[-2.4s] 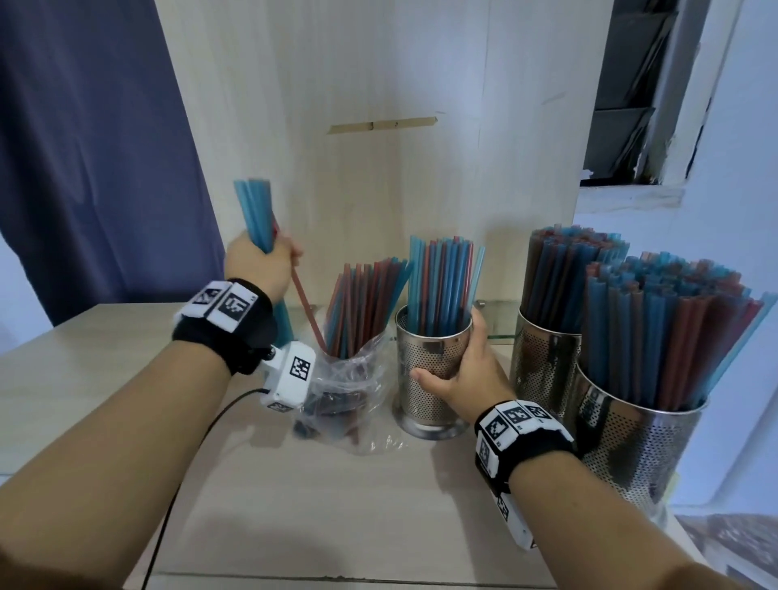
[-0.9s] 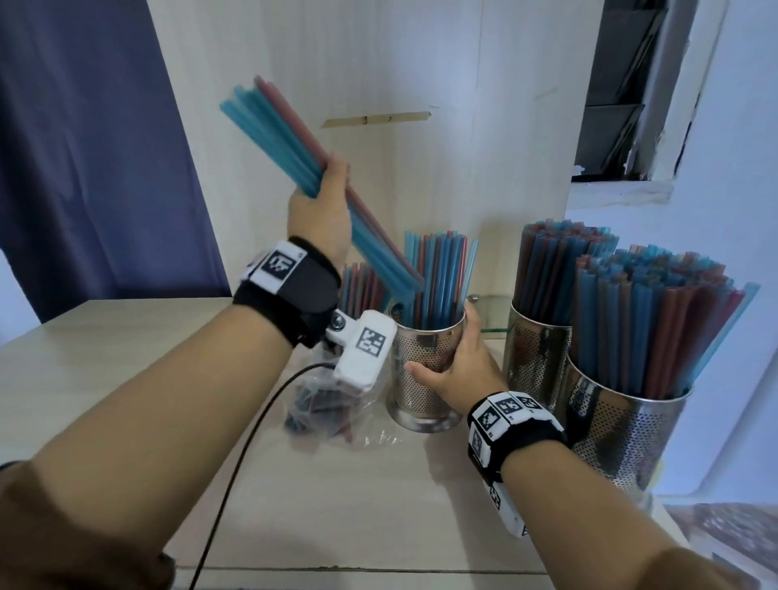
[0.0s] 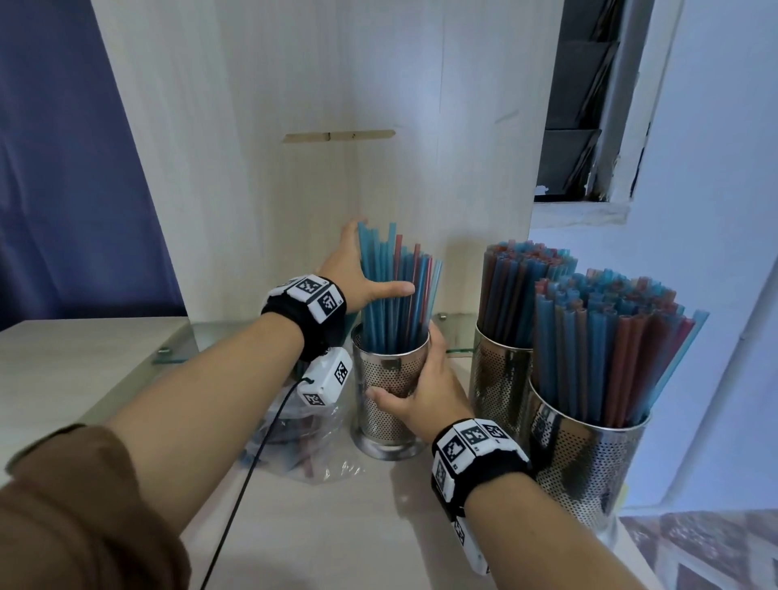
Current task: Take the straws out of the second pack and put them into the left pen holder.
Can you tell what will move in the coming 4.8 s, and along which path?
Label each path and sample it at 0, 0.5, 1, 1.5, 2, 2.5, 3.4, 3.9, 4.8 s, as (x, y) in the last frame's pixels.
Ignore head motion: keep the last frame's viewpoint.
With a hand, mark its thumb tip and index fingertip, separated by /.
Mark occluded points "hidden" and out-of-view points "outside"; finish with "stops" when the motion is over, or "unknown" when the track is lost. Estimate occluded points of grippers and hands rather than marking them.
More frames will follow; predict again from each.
clear plastic straw package: (301, 438) (301, 438) (301, 438) (303, 432) (276, 400) (267, 426) (250, 429) (258, 429) (259, 432)
left hand: (419, 292)/(374, 233) (404, 257)/(377, 234) (307, 283)/(249, 257) (332, 415)/(274, 336) (291, 369)/(243, 332) (304, 383)/(268, 352) (332, 403)/(275, 342) (328, 398)/(264, 338) (327, 397)/(268, 343)
right hand: (369, 392)/(426, 316) (368, 393)/(426, 317) (368, 392)/(424, 317) (369, 392)/(423, 317) (375, 388)/(432, 315) (360, 368)/(431, 291) (268, 320)/(309, 262) (288, 326)/(312, 308) (298, 290)/(300, 299)

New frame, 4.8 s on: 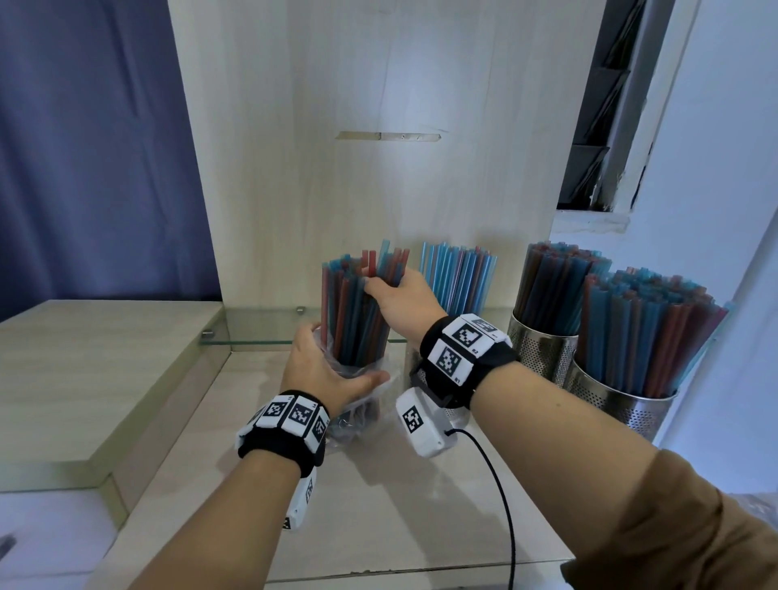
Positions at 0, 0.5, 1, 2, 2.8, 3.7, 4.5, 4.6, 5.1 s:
clear plastic straw package: (355, 399) (358, 400) (358, 399) (360, 397) (361, 401) (366, 395) (370, 398) stops
bunch of red and blue straws: (384, 298) (395, 287) (474, 202) (454, 320) (438, 290) (449, 283) hidden hidden hidden
left hand: (385, 376)/(323, 326) (388, 380)/(328, 328) (379, 369)/(332, 334) (371, 362)/(329, 332) stops
right hand: (364, 276)/(360, 286) (378, 260)/(376, 272) (469, 143)/(466, 144) (429, 284)/(430, 301) (412, 287)/(414, 293) (434, 279)/(492, 243) (421, 357)/(474, 299) (418, 364)/(464, 309) (414, 370)/(462, 310)

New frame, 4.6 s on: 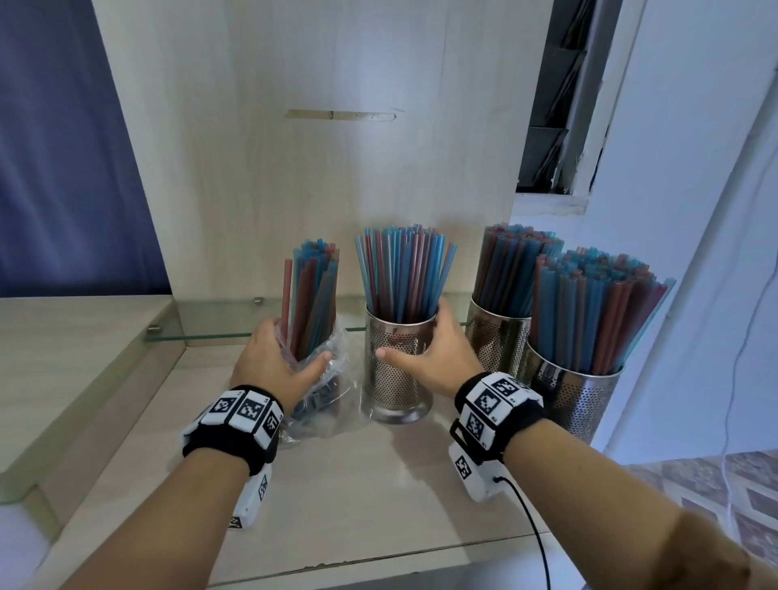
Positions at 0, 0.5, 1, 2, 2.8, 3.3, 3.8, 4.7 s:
clear plastic straw package: (322, 389) (331, 389) (339, 380) (363, 373) stops
bunch of blue and dark red straws: hidden hidden hidden hidden (264, 301) (272, 288) (242, 200) (299, 376)
left hand: (328, 354)/(286, 327) (330, 354)/(287, 327) (321, 344)/(271, 316) (329, 302)/(267, 299) (288, 286)/(275, 284) (294, 270)/(279, 275) (255, 147)/(270, 176) (332, 342)/(321, 360)

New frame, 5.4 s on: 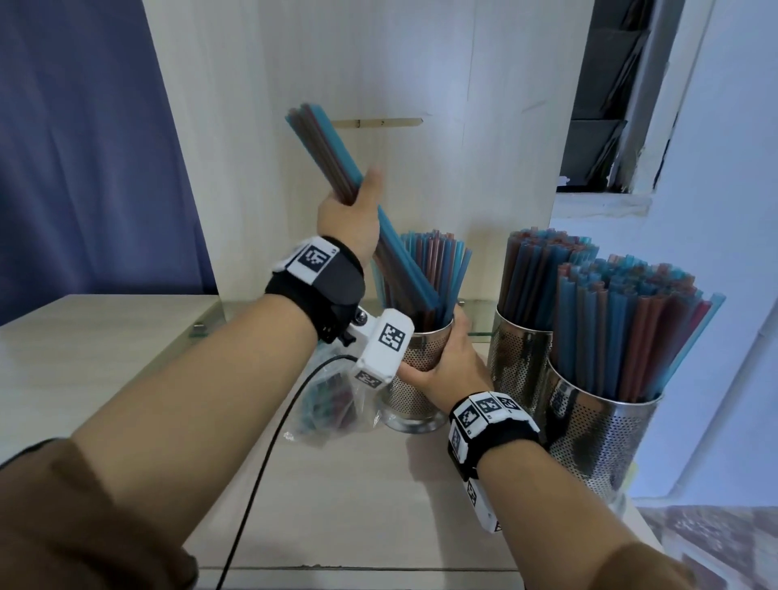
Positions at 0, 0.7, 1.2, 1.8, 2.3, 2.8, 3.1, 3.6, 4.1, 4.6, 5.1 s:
clear plastic straw package: (331, 399) (331, 399) (331, 399) (331, 399) (331, 399) (337, 379) (331, 385) (341, 390) stops
bunch of blue and dark red straws: (362, 213) (405, 268) (405, 279) hidden hidden hidden hidden hidden hidden hidden hidden
left hand: (377, 166)/(375, 191) (440, 288)/(376, 234) (439, 271)/(376, 228) (438, 302)/(371, 227) (346, 293)/(268, 270) (342, 342)/(316, 306) (345, 348)/(315, 314) (335, 309)/(313, 298) (330, 293)/(320, 296) (332, 295)/(318, 298) (341, 296)/(325, 292)

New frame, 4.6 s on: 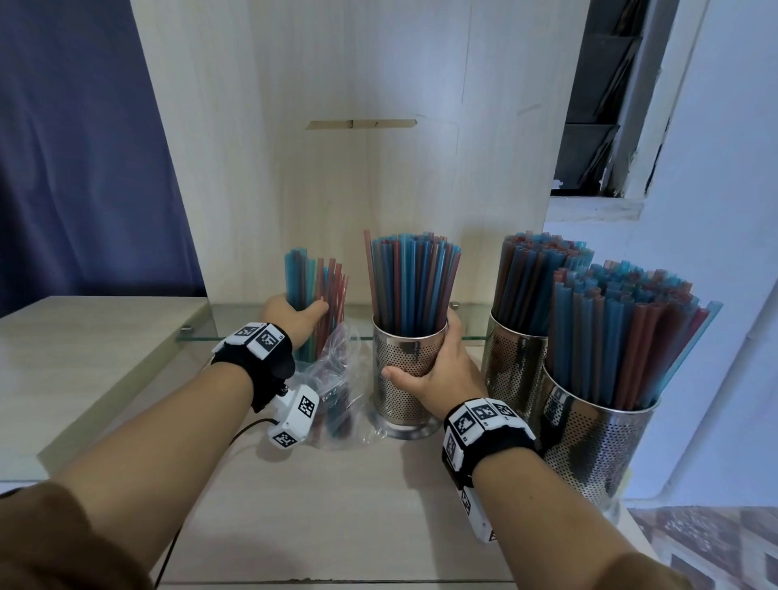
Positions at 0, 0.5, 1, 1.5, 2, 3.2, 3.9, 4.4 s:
bunch of teal, green and red straws: (301, 307) (303, 306) (275, 268) (234, 220) (299, 383) (362, 222) (388, 261) (393, 258)
left hand: (323, 298)/(310, 301) (333, 299)/(316, 295) (288, 247)/(280, 240) (268, 167)/(264, 203) (341, 365)/(329, 387) (388, 204)/(376, 210) (425, 273)/(358, 219) (429, 274)/(377, 221)

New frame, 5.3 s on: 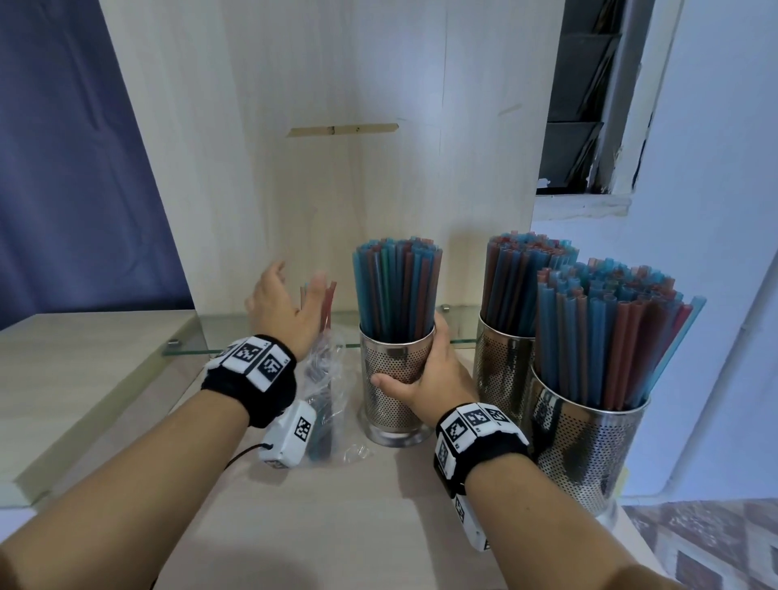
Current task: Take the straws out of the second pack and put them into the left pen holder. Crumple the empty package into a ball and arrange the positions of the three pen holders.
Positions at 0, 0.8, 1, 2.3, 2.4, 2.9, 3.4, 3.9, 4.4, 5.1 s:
clear plastic straw package: (326, 395) (313, 383) (318, 404) (263, 415) (263, 415) (263, 415) (263, 415) (263, 415) (263, 415) (300, 434)
bunch of dark blue and red straws: (322, 359) (294, 319) (301, 340) (201, 142) (204, 147) (311, 232) (350, 265) (370, 292) hidden hidden
left hand: (324, 270)/(281, 263) (320, 331)/(297, 305) (329, 363)/(304, 339) (175, 50)/(193, 92) (173, 40)/(195, 94) (321, 153)/(305, 190) (384, 221)/(368, 246) (412, 277)/(351, 220) (419, 309)/(355, 226) (325, 460)/(303, 352)

